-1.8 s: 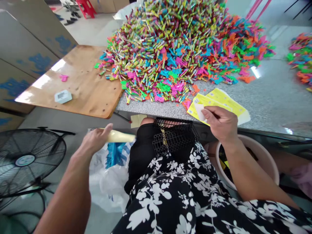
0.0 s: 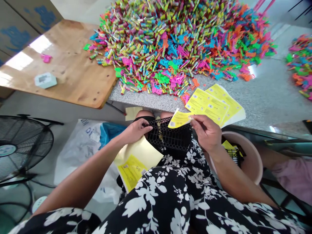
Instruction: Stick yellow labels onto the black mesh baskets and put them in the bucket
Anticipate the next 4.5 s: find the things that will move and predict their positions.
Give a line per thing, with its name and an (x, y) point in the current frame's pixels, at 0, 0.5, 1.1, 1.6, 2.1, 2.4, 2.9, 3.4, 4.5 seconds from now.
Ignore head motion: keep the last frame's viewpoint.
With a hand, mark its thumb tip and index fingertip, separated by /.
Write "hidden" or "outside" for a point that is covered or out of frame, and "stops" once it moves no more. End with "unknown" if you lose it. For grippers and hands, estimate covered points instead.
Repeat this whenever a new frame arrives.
yellow barcode label: (179, 119) (184, 107) (174, 130) (168, 139) (166, 137) stops
yellow barcode label: (132, 175) (139, 168) (138, 182) (141, 190) (143, 188) (141, 184) (141, 182) (142, 182) (143, 183)
pale yellow label backing sheet: (137, 162) (141, 156) (136, 173) (142, 178) (143, 178) (142, 172) (144, 171) (145, 171) (148, 173)
left hand: (154, 127)/(150, 127) (153, 123)/(151, 120) (152, 133)/(151, 136) (159, 141)/(157, 143) (159, 136)/(156, 141) stops
right hand: (193, 123)/(191, 118) (192, 110)/(191, 110) (186, 133)/(182, 128) (178, 143)/(173, 138) (176, 140)/(172, 136) (175, 141)/(172, 137) stops

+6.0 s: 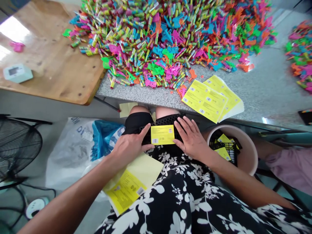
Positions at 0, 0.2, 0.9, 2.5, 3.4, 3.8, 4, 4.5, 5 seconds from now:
yellow barcode label: (162, 135) (163, 134) hidden (228, 146) hidden hidden hidden hidden hidden
yellow barcode label: (126, 191) (123, 192) (140, 121) (150, 108) (173, 112) (162, 124) (161, 126) (161, 128) (162, 129)
pale yellow label backing sheet: (133, 182) (129, 183) (130, 127) (146, 130) (97, 146) (127, 149) stops
black mesh basket: (165, 131) (166, 131) hidden (237, 152) hidden hidden hidden hidden hidden
left hand: (152, 146)/(148, 125) (151, 146)/(144, 123) (106, 108)/(116, 118) unknown

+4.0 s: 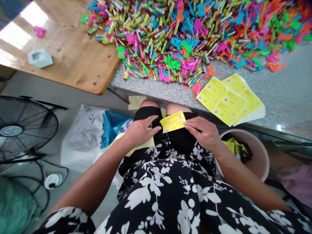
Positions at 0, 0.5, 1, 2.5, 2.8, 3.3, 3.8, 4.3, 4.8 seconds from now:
yellow barcode label: (173, 122) (172, 124) (172, 126) (174, 126) (174, 127) (173, 126) (173, 123) (186, 104) (175, 120)
pale yellow label backing sheet: (136, 143) (135, 142) (134, 141) (137, 142) (136, 142) (125, 139) (123, 139) (124, 140) (138, 146)
black mesh basket: (175, 133) (175, 133) (175, 133) (178, 127) (177, 128) (175, 130) (176, 131) (177, 131) (178, 128)
left hand: (159, 128)/(158, 116) (160, 124)/(157, 119) (160, 122)/(156, 121) (161, 121)/(155, 122) (162, 121)/(155, 122) (161, 140)/(158, 120) (161, 140)/(159, 124) (162, 140)/(159, 121) (156, 125)/(155, 125)
right hand: (187, 129)/(183, 126) (185, 130)/(181, 128) (184, 131)/(180, 127) (187, 133)/(182, 124) (183, 134)/(179, 125) (183, 129)/(179, 129) (183, 125)/(181, 126) (190, 120)/(188, 117) (186, 131)/(180, 125)

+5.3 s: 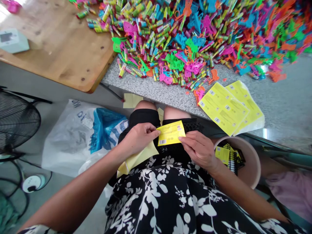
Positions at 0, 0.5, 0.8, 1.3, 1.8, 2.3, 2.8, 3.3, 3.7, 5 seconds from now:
yellow barcode label: (171, 133) (170, 138) (169, 139) (169, 138) (169, 137) (170, 136) (168, 134) (168, 132) (184, 130) (232, 170)
pale yellow label backing sheet: (137, 158) (138, 157) (139, 153) (140, 153) (139, 153) (136, 156) (116, 154) (123, 156) (126, 152) (104, 114)
black mesh basket: (176, 133) (176, 133) (176, 133) (176, 133) (176, 133) (176, 133) (173, 133) (171, 132) (187, 133) (230, 170)
black mesh basket: hidden hidden hidden hidden hidden hidden hidden hidden (166, 145) (184, 135)
left hand: (160, 132)/(156, 137) (159, 129)/(157, 135) (159, 127)/(156, 134) (157, 128)/(156, 134) (157, 128)/(155, 133) (157, 129)/(155, 128) (166, 146)/(160, 126) (161, 151)/(157, 128) (154, 134)/(147, 112) (110, 113)/(113, 106)
right hand: (184, 143)/(179, 140) (182, 145)/(177, 142) (182, 143)/(177, 139) (181, 141)/(176, 139) (180, 141)/(176, 140) (181, 147)/(182, 146) (171, 150)/(178, 127) (182, 144)/(186, 123) (203, 153)/(211, 132) (142, 138)/(144, 120)

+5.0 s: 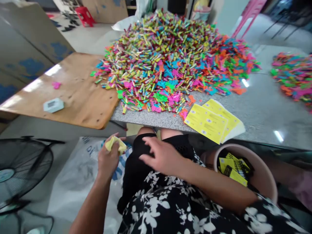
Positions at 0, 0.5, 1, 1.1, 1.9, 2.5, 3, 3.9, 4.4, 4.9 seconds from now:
yellow barcode label: hidden hidden hidden hidden (166, 125) (162, 126) (159, 126) hidden hidden (157, 146)
sheet of four yellow labels: (206, 123) (207, 123) (204, 118) (203, 115) (155, 138) (160, 145) (153, 150) (142, 159) (143, 160) (148, 162)
black mesh basket: (179, 151) (173, 158) stops
right hand: (143, 156)/(144, 143) (199, 136)/(206, 126) (207, 129)/(203, 127) (208, 129)/(204, 126) (174, 151)/(168, 149) (168, 152)/(162, 139) (167, 149)/(163, 144) (157, 146)/(157, 144) (153, 149)/(150, 149) (160, 142)/(160, 146)

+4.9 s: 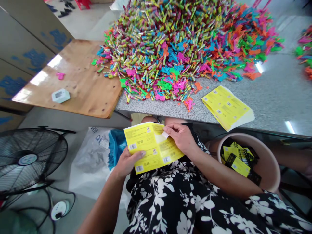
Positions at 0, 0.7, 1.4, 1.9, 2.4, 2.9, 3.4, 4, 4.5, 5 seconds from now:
yellow barcode label: (161, 133) (161, 137) (164, 142) (168, 130) (183, 123) (178, 141) (178, 143) (178, 143) (175, 145) (175, 145)
sheet of four yellow labels: (152, 147) (148, 150) (149, 152) (147, 146) (116, 133) (142, 125) (143, 124) (154, 126) stops
left hand: (146, 153)/(148, 142) (148, 156)/(151, 144) (147, 160)/(152, 147) (139, 152)/(140, 143) (110, 143)/(103, 131) (137, 129)/(135, 123) (160, 136)/(139, 123) (167, 145)/(152, 124) stops
right hand: (164, 128)/(164, 132) (155, 141)/(155, 138) (157, 139)/(159, 138) (171, 124)/(173, 127) (190, 133)/(187, 133) (186, 147)/(182, 148) (188, 146)/(183, 147) (190, 147)/(186, 148) (186, 148)/(182, 149) (186, 148)/(182, 149)

